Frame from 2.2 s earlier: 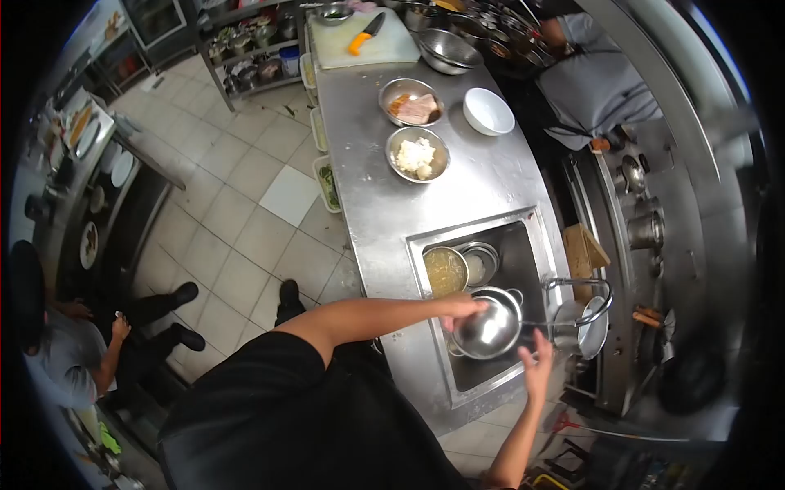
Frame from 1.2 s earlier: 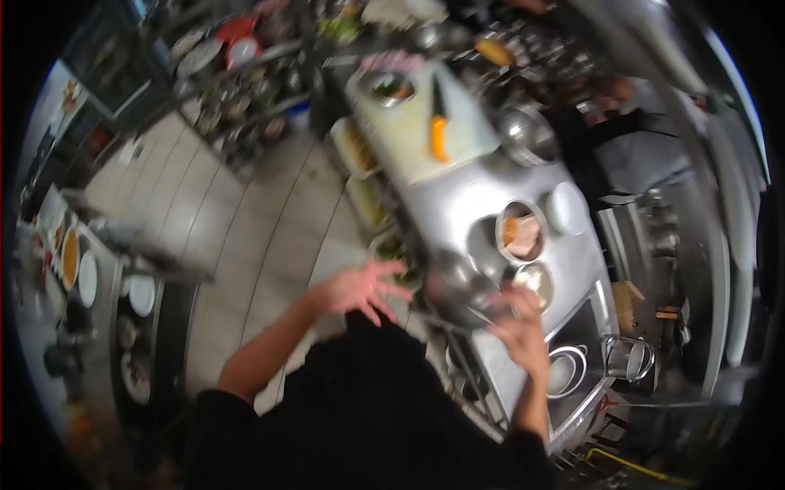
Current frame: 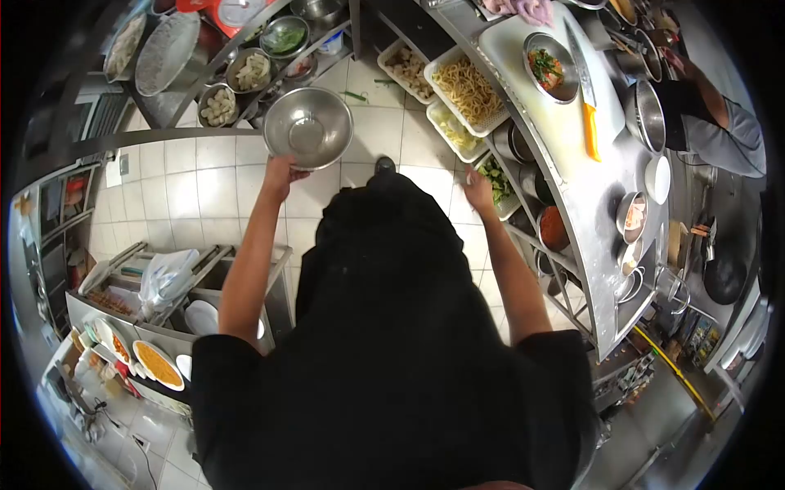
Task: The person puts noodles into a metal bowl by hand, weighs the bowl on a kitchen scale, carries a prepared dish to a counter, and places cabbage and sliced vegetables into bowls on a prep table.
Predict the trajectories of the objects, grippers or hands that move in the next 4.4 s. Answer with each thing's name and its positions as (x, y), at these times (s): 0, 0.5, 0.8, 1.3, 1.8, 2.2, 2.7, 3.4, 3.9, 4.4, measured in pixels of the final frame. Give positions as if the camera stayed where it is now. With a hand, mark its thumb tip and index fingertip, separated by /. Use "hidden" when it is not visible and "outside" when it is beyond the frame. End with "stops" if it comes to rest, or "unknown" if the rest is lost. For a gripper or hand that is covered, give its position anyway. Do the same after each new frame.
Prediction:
steel mixing bowl: (308, 127) (389, 114) (401, 105) (396, 110) (399, 101) (399, 101) (406, 103) (417, 112) (420, 106) (428, 97)
white plastic basket of noodles: (467, 89) (467, 89) (466, 86) (469, 95) (475, 98) (476, 114) stops
portion of thick yellow noodles: hidden hidden hidden hidden hidden hidden (502, 96) (463, 94) (421, 101) (431, 92)
left hand: (296, 152)/(298, 141) (377, 120)/(374, 118) (386, 113)/(385, 105) (382, 117)/(381, 109) (383, 110)/(381, 101) (383, 110)/(381, 103) (389, 111)/(387, 103) (402, 123)/(398, 112) (402, 115)/(400, 103) (409, 104)/(409, 93)
right hand: (461, 179)/(466, 167) (462, 97)/(463, 75) (487, 87)/(488, 73) (486, 98)/(493, 89) (509, 91)/(516, 84) (472, 91)/(480, 78) (510, 92)/(521, 89) (479, 95)/(486, 93) (470, 115)/(466, 116) (482, 77)/(473, 73)

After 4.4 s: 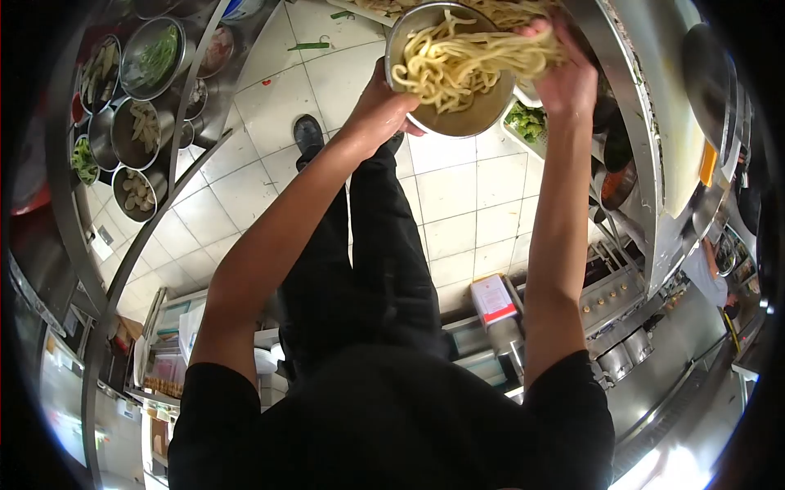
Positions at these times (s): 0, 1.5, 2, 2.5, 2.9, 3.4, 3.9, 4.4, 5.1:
steel mixing bowl: (450, 70) (517, 47) (514, 49) (510, 50) (480, 34) (489, 29) (471, 36) (430, 182) (412, 349)
white plastic basket of noodles: (515, 24) (515, 24) (515, 24) (515, 24) (515, 24) (515, 24) (557, 95) (512, 38) (512, 38)
portion of thick yellow noodles: (456, 61) (512, 52) (511, 50) (510, 47) (476, 29) (487, 27) (475, 37) (446, 199) (453, 426)
left hand: (417, 99)/(407, 63) (541, 38)/(530, 26) unknown
right hand: (560, 26)/(534, 13) (588, 21)/(583, 13) unknown

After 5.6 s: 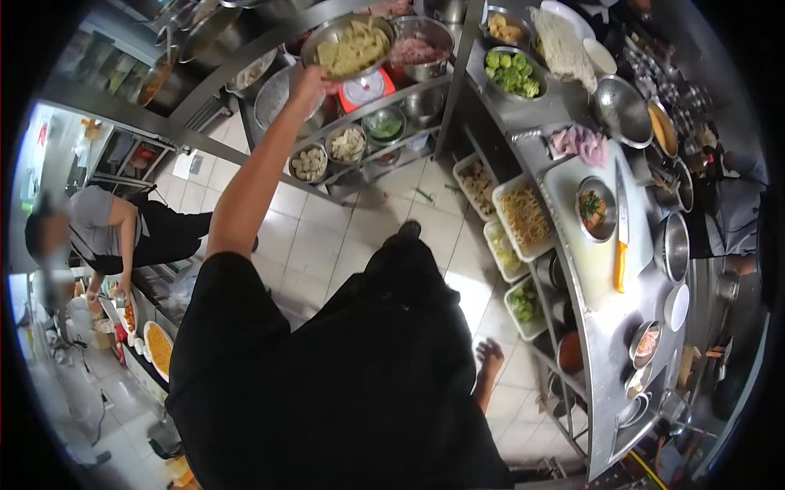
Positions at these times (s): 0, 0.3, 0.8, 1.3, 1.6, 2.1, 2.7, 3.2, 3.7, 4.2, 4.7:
steel mixing bowl: (348, 47) (340, 51) (336, 70) (373, 54) (459, 138) (484, 174) (485, 162) (488, 167) (486, 174) (487, 193) (444, 167)
portion of thick yellow noodles: (351, 48) (341, 50) (333, 68) (373, 51) (447, 133) (474, 151) (476, 139) (487, 153) (493, 147) (486, 192) (445, 165)
left hand: (326, 67)/(332, 63) (321, 56)/(322, 56) (308, 62)/(315, 67) (345, 62)/(352, 56) (425, 140)/(430, 129) (459, 173)/(462, 156) (457, 160)/(464, 146) (468, 165)/(477, 165) (466, 169)/(474, 170) (462, 188)/(470, 179) (426, 176)/(431, 169)
right hand: (487, 342)/(487, 335) (485, 327)/(486, 322) (489, 273)/(489, 268) (467, 120)/(465, 102) (463, 132)/(455, 119) (534, 124)/(527, 112) (517, 125)/(516, 113) (517, 146)/(518, 133) (573, 124)/(582, 117) (647, 128)/(642, 119) (544, 246)/(542, 237)

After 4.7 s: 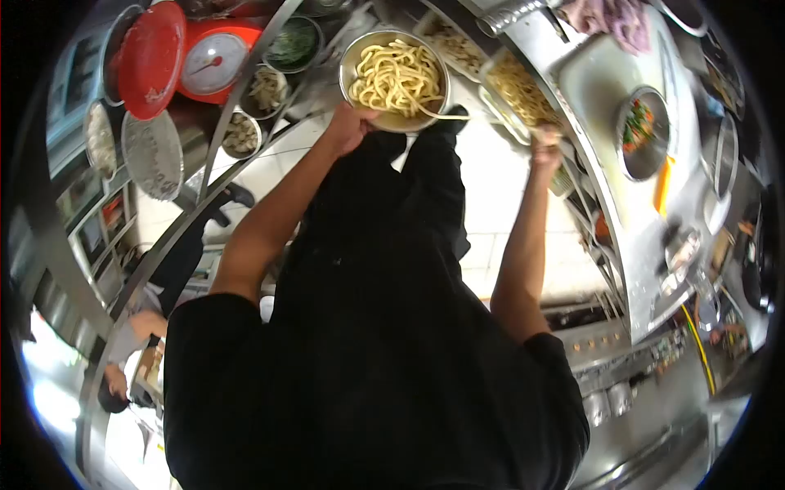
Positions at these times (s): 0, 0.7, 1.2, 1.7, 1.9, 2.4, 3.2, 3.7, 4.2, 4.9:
steel mixing bowl: (394, 81) (122, 76) (128, 89) (125, 62) (230, 62) (419, 132) (458, 126) (467, 123) (466, 118) (483, 136)
portion of thick yellow noodles: (394, 77) (128, 74) (130, 86) (125, 65) (228, 62) (417, 130) (453, 124) (455, 129) (461, 117) (480, 135)
left hand: (373, 109)/(376, 89) (127, 111)/(136, 91) (124, 114)/(144, 95) (130, 111)/(132, 89) (218, 130)/(229, 109) (410, 158)/(406, 144) (443, 149)/(434, 131) (451, 143)/(439, 122) (449, 137)/(440, 118) (463, 149)/(456, 129)
right hand: (565, 135)/(561, 125) (560, 138)/(564, 134) (495, 144)/(499, 134) (496, 158)/(501, 144) (522, 135)/(529, 120) (503, 101)/(507, 119) (513, 120)/(514, 105) (504, 159)/(508, 147) (615, 272)/(609, 247) (631, 416)/(646, 389)

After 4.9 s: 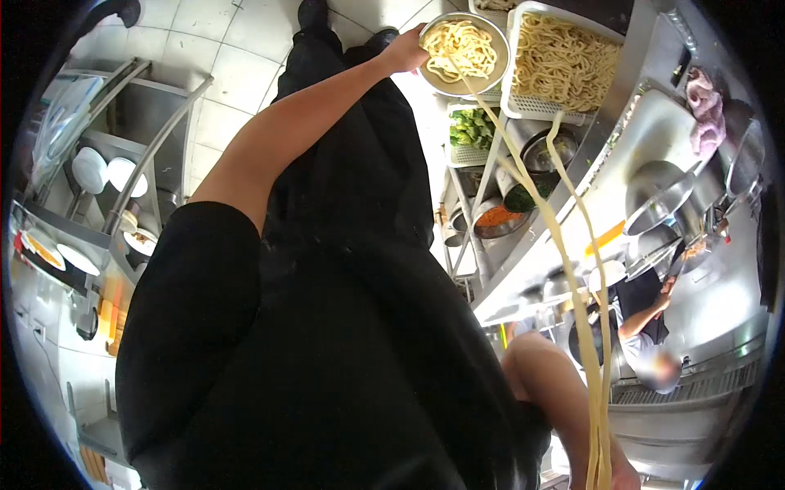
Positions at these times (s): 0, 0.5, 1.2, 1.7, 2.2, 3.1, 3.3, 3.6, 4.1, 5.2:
steel mixing bowl: (464, 55) (446, 55) (469, 3) (504, 24) hidden hidden hidden hidden hidden (462, 80)
white plastic basket of noodles: (564, 64) (564, 64) (564, 64) (568, 69) (534, 48) (533, 57) (534, 57) (540, 58) (553, 60) (548, 79)
portion of thick yellow noodles: (460, 51) (442, 52) outside (503, 23) hidden hidden hidden hidden hidden (460, 76)
left hand: (429, 50)/(437, 27) (410, 53)/(417, 28) (422, 8)/outside (466, 28)/(473, 10) unknown
right hand: outside/(636, 480) outside (546, 78)/(549, 76) (520, 65)/(519, 51) (535, 69)/(539, 74) (549, 92)/(551, 96) (550, 94)/(553, 97) (559, 97)/(562, 99) (557, 110)/(561, 110) (563, 385)/(574, 379)

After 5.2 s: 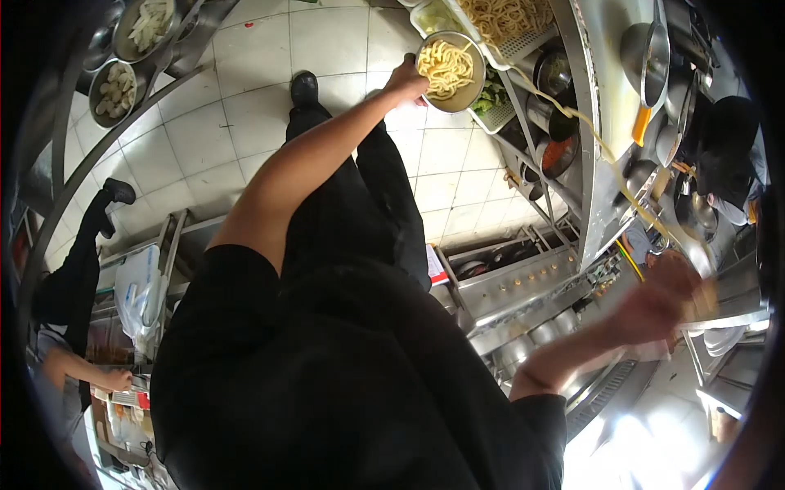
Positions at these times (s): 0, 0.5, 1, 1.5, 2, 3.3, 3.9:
steel mixing bowl: (449, 71) (438, 58) (421, 53) (406, 48) (428, 57) (374, 53) (415, 19)
portion of thick yellow noodles: (445, 69) (435, 57) (418, 52) (401, 46) (423, 55) (371, 53) (413, 18)
left hand: (431, 75)/(420, 60) (416, 67)/(415, 50) (398, 63)/(400, 49) (388, 56)/(378, 44) (406, 65)/(398, 47) (359, 68)/(359, 61) (399, 20)/(400, 17)
right hand: (664, 268)/(669, 257) (507, 71)/(507, 54) (488, 32)/(492, 35) (522, 47)/(516, 50) (638, 217)/(638, 209) (451, 99)/(456, 85) (440, 42)/(434, 27)

